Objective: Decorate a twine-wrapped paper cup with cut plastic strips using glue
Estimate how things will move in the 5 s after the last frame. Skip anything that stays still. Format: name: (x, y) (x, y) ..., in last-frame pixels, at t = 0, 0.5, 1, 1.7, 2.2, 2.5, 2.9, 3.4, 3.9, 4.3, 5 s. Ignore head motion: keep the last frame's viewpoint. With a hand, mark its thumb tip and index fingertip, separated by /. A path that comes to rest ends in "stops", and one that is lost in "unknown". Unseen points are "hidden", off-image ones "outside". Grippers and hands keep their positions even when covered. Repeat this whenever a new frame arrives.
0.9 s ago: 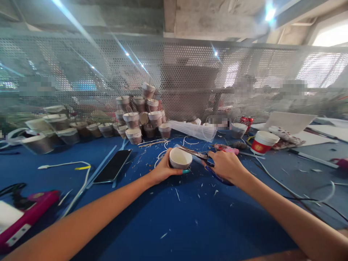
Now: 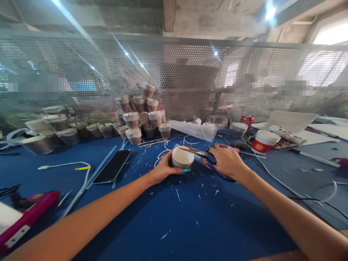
twine-wrapped paper cup: (183, 159) (182, 161) (181, 159) (173, 157) (175, 155) (176, 155) (176, 156) (176, 155) (175, 155) (172, 153) (178, 155)
blue-handled scissors: (207, 156) (206, 157) (207, 157) (212, 150) (203, 155) (203, 157) (203, 159) (203, 159) (206, 154) (209, 152) (205, 155)
left hand: (185, 172)/(183, 150) (183, 175)/(183, 152) (182, 174)/(183, 152) (164, 158)/(182, 144) (182, 165)/(178, 145) (185, 165)/(176, 148) (185, 165)/(176, 150) (185, 166)/(176, 149) (178, 159)/(175, 145) (177, 155)/(171, 145) (185, 166)/(178, 146)
right hand: (204, 159)/(211, 154) (205, 160)/(210, 158) (206, 160)/(212, 158) (207, 150)/(213, 154) (200, 159)/(212, 155) (199, 162)/(212, 158) (200, 163)/(211, 160) (201, 162)/(211, 161) (205, 159)/(212, 155) (209, 158)/(212, 155) (202, 159)/(210, 155)

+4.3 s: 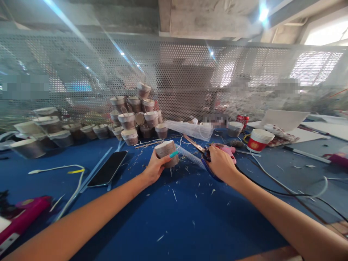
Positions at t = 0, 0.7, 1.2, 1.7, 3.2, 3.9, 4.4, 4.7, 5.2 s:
twine-wrapped paper cup: (167, 154) (174, 156) (176, 157) (177, 159) (178, 161) (175, 159) (178, 159) stops
left hand: (173, 155)/(167, 145) (181, 166)/(173, 146) (181, 169)/(175, 148) (182, 172)/(177, 149) (180, 177)/(180, 153) (177, 168)/(175, 150) (178, 173)/(177, 151) stops
right hand: (205, 158)/(208, 155) (198, 159)/(206, 155) (200, 159)/(206, 155) (198, 159)/(205, 155) (201, 160)/(206, 156) (201, 155)/(208, 154) (203, 159)/(205, 154) stops

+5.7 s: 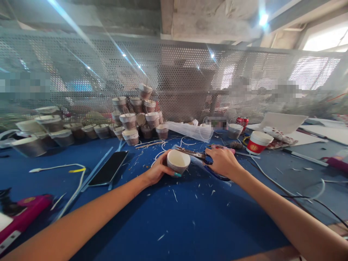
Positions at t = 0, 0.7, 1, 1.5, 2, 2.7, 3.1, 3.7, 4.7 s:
twine-wrapped paper cup: (178, 162) (180, 164) (180, 165) (182, 164) (174, 158) (172, 157) (172, 155) (174, 156) (175, 157)
blue-handled scissors: (203, 157) (202, 158) (203, 159) (203, 158) (209, 150) (203, 158) (202, 159) (201, 159) (203, 157)
left hand: (176, 173)/(179, 153) (175, 176)/(181, 155) (175, 177)/(181, 157) (181, 181)/(183, 154) (172, 160)/(178, 151) (178, 163)/(179, 150) (177, 162)/(174, 146) (183, 168)/(174, 149) (183, 167)/(175, 149)
right hand: (204, 161)/(208, 158) (204, 163)/(207, 159) (204, 163)/(207, 160) (202, 160)/(207, 159) (204, 149)/(208, 156) (200, 161)/(205, 161) (199, 163)/(206, 161) (199, 165)/(205, 160) (200, 159)/(207, 160)

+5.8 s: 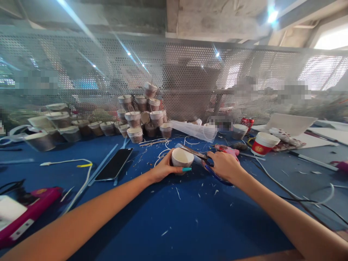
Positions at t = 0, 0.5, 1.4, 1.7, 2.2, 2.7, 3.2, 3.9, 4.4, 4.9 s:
blue-handled scissors: (206, 158) (206, 158) (209, 156) (209, 156) (207, 156) (208, 154) (209, 156) (209, 156) (213, 148) (213, 150)
left hand: (185, 170)/(182, 153) (186, 173)/(182, 151) (184, 174)/(186, 155) (184, 173)/(186, 154) (184, 173)/(185, 155) (186, 174)/(187, 154) (185, 174)/(187, 154) (186, 176)/(187, 154) (177, 159)/(183, 150) (177, 159)/(184, 151)
right hand: (202, 161)/(208, 158) (204, 160)/(209, 157) (207, 161)/(211, 156) (207, 162)/(212, 156) (203, 161)/(208, 155) (204, 163)/(208, 153) (204, 164)/(208, 154) (203, 162)/(209, 154) (206, 148)/(214, 153) (207, 149)/(214, 153)

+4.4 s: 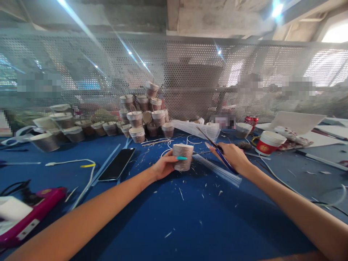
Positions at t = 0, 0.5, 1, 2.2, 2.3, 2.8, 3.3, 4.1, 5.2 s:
blue-handled scissors: (217, 148) (217, 150) (214, 152) (210, 154) stops
left hand: (180, 160)/(186, 150) (180, 159)/(187, 152) (176, 152)/(182, 149) (180, 156)/(184, 149) (181, 158)/(185, 150) (183, 162)/(187, 151) (178, 157)/(182, 148) stops
right hand: (210, 148)/(218, 153) (210, 149)/(218, 153) (209, 152)/(215, 155) (206, 155)/(214, 157) (206, 155)/(214, 157) (205, 155)/(213, 158) stops

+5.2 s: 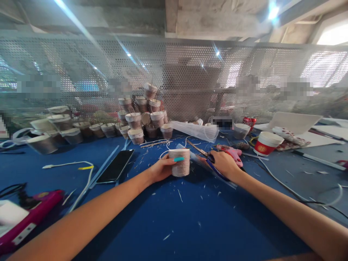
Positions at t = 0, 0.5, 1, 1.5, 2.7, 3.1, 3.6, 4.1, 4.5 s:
left hand: (177, 161)/(185, 153) (177, 156)/(182, 150) (176, 157)/(181, 150) (180, 161)/(185, 151) (188, 170)/(178, 154) stops

